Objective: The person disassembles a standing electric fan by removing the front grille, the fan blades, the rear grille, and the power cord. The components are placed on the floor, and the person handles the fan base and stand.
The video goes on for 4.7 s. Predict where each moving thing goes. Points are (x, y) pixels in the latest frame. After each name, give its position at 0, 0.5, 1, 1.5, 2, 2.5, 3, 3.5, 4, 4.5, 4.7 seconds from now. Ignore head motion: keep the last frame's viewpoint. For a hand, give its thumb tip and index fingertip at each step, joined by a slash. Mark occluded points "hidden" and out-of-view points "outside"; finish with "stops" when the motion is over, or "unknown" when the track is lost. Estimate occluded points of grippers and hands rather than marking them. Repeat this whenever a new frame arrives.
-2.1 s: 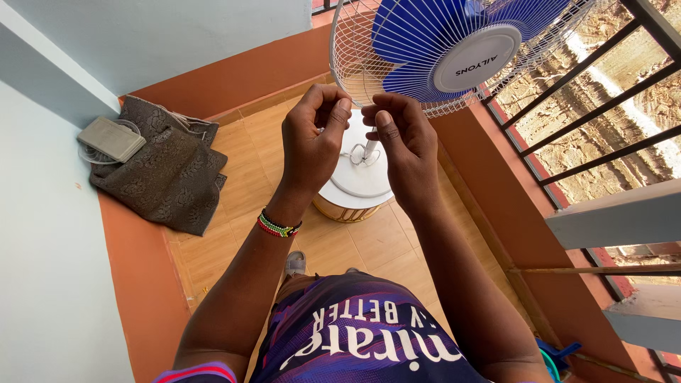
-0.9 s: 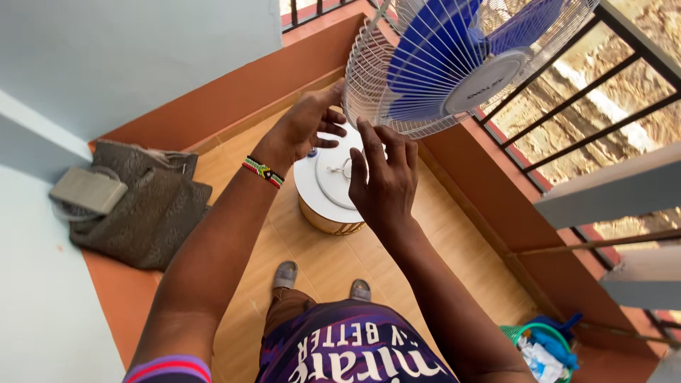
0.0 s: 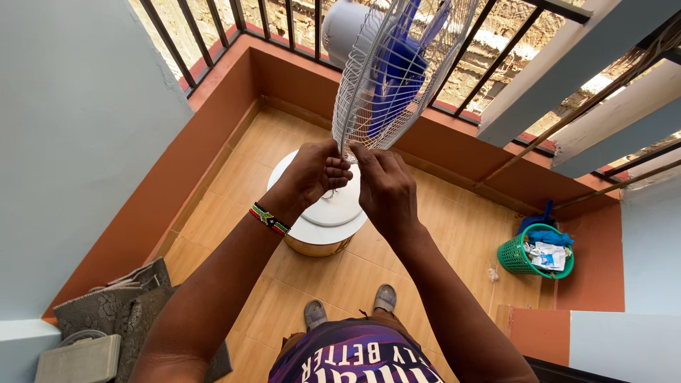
white wire front fan grille: (417, 66) (419, 56) (427, 26) (379, 33) (392, 8) (407, 5) outside (361, 34) (340, 11) outside outside
round white grille centre cap: hidden hidden hidden hidden hidden hidden hidden (392, 32) (381, 11) outside outside
blue three-blade fan propeller: (400, 66) (401, 57) (396, 46) (351, 56) (349, 56) (353, 48) (360, 41) (326, 61) (276, 60) (271, 75) (272, 77)
white fan head with rear grille: (367, 51) (368, 44) (365, 28) (329, 43) (330, 38) (333, 34) (337, 18) (308, 30) (256, 33) (246, 45) (246, 47)
left hand: (337, 146)/(341, 157) (345, 158)/(352, 152) (310, 106)/(307, 102) outside outside outside outside outside outside outside outside
right hand: (361, 164)/(352, 141) (368, 155)/(361, 134) (384, 133)/(385, 116) outside (357, 3)/outside outside (366, 4)/outside outside outside outside outside

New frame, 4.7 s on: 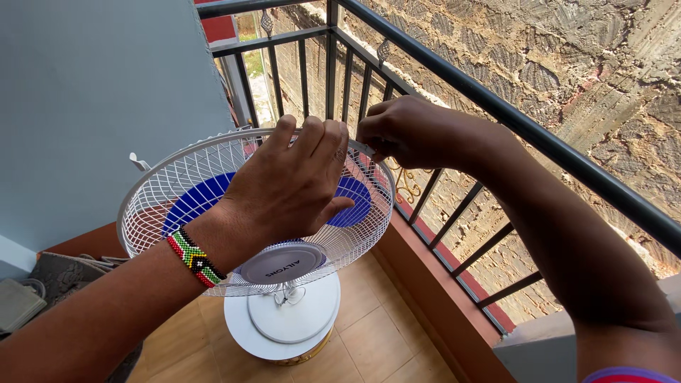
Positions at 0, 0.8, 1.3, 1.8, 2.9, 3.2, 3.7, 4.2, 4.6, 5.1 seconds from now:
white wire front fan grille: (266, 229) (252, 228) (242, 219) (232, 221) outside outside outside outside outside outside
round white grille centre cap: (282, 264) (267, 263) (238, 272) (238, 267) outside outside outside outside outside outside
blue three-blade fan propeller: (266, 207) (261, 203) (307, 199) stops
white fan head with rear grille: (257, 176) (252, 180) (363, 316) stops
left hand: (352, 202)/(325, 129) (317, 140)/(313, 116) (208, 149)/(207, 138) (223, 118)/(223, 131) (448, 355)/(465, 368) (446, 375)/(471, 379) outside (431, 382)/outside outside outside/(448, 370)
right hand: (373, 153)/(377, 147) (316, 226)/(339, 195) (217, 272)/(250, 225) (215, 269)/(258, 222) outside outside outside outside outside outside

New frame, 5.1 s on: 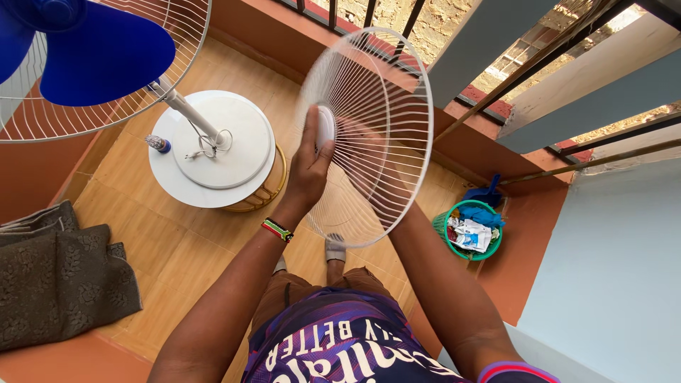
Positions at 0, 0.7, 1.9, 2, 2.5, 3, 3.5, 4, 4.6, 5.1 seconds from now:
white wire front fan grille: (362, 136) (326, 139) (334, 138) (325, 133) (353, 135) (362, 138) (349, 156) (366, 146) (365, 130) (340, 123)
round white grille centre cap: (325, 130) (331, 141) (317, 145) (322, 135) (298, 132) (332, 109) (312, 130) (325, 142) (319, 144) (353, 155)
left hand: (329, 141)/(311, 107) (284, 139)/(317, 138) (306, 145)/(314, 124) (301, 146)/(314, 131) (295, 134)/(293, 114) (327, 109)/(328, 81) (312, 125)/(328, 111) (294, 130)/(281, 84) (275, 159)/(283, 163) (262, 167)/(274, 166)
right hand: (348, 133)/(338, 118) (325, 166)/(318, 140) (328, 152)/(317, 136) (321, 153)/(310, 133) (331, 128)/(326, 135) (329, 149)/(338, 137) (321, 186)/(332, 168) (332, 180)/(343, 166) (326, 167)/(325, 140) (351, 190)/(340, 166)

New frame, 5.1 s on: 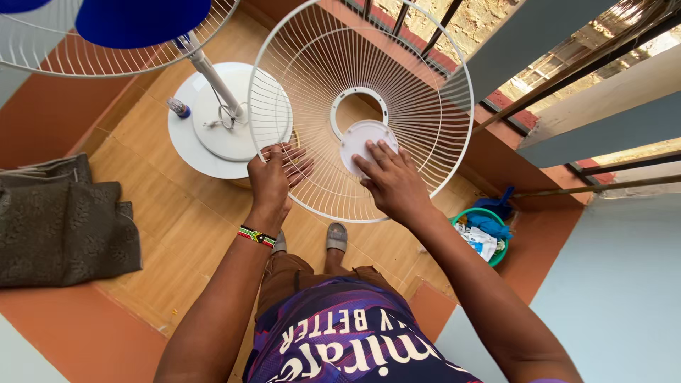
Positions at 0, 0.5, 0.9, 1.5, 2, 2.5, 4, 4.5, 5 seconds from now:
white wire front fan grille: (360, 113) (272, 118) (52, 137) outside (68, 298) (99, 295) outside stops
round white grille centre cap: (368, 147) (302, 153) (157, 171) (48, 263) (124, 294) (142, 290) (59, 234) stops
blue three-blade fan propeller: (117, 13) (117, 13) (117, 13) (117, 13) (117, 13) (117, 13) (117, 13) outside outside
white fan head with rear grille: (90, 21) (90, 21) hidden hidden hidden hidden outside outside outside
left hand: (276, 144)/(288, 146) (213, 176)/(226, 174) (78, 227)/(90, 216) (23, 311)/(26, 300) (124, 324)/(119, 324) (141, 318)/(143, 316) (91, 70)/(93, 62) (69, 60)/(77, 55) (91, 90)/(98, 98)
right hand: (360, 181)/(353, 156) (371, 154)/(392, 121) (188, 203)/(189, 187) (97, 256)/(102, 241) (146, 284)/(143, 276) (159, 280)/(162, 278) (175, 41)/(179, 32) (172, 48)/(171, 47) (133, 36)/(143, 34)

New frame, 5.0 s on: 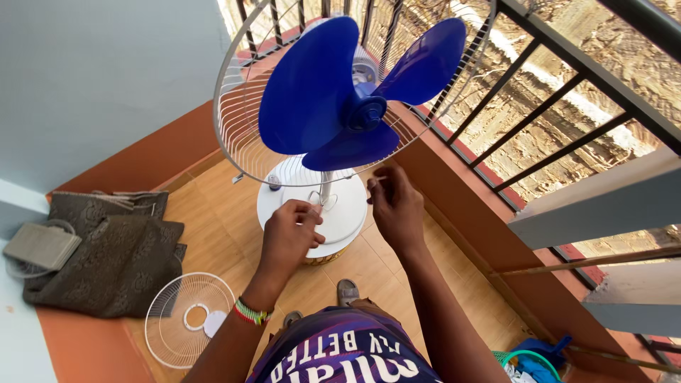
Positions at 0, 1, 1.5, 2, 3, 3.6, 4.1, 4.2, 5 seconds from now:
blue three-blade fan propeller: (364, 110) (355, 110) (349, 120) (351, 124) (391, 117) (383, 113) (354, 107) (354, 107) (346, 100)
blue blade locking nut: (371, 114) (361, 121) (357, 128) (362, 132) (410, 120) (393, 118) (359, 117) (359, 116) (356, 111)
white fan head with rear grille: (356, 74) (330, 77) (322, 83) (329, 86) (365, 91) (369, 78) (339, 74) (339, 74) (330, 75)
left hand: (318, 211)/(314, 213) (359, 101)/(350, 94) (342, 115)/(337, 132) (336, 129)/(343, 144) (346, 152)/(358, 139) (328, 205)/(331, 199) (337, 119)/(352, 83) (337, 121)/(352, 87) (325, 139)/(340, 97)
right hand: (372, 178)/(376, 175) (348, 133)/(367, 128) (346, 133)/(369, 128) (355, 136)/(375, 131) (423, 116)/(421, 118) (401, 116)/(408, 116) (352, 129)/(359, 110) (351, 128)/(363, 109) (354, 110)/(363, 117)

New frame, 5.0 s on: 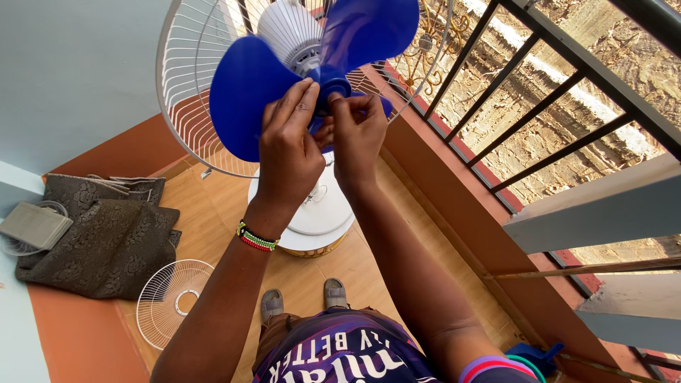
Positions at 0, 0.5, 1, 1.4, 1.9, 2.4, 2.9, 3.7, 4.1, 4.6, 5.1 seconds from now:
white fan head with rear grille: (305, 59) (297, 57) (297, 56) (292, 46) stops
left hand: (299, 126)/(313, 82) (293, 139)/(295, 95) (300, 125)/(306, 78) (298, 126)/(305, 80) (298, 128)/(301, 83) (300, 133)/(300, 87) (297, 137)/(301, 93) stops
right hand: (332, 97)/(343, 105) (333, 110)/(348, 92) (325, 98)/(339, 94) (325, 121)/(324, 102) (350, 101)/(339, 111) (325, 108)/(320, 92) (354, 97)/(351, 105) (355, 98)/(343, 110) (324, 116)/(320, 102) (354, 98)/(352, 109) (321, 104)/(338, 95)

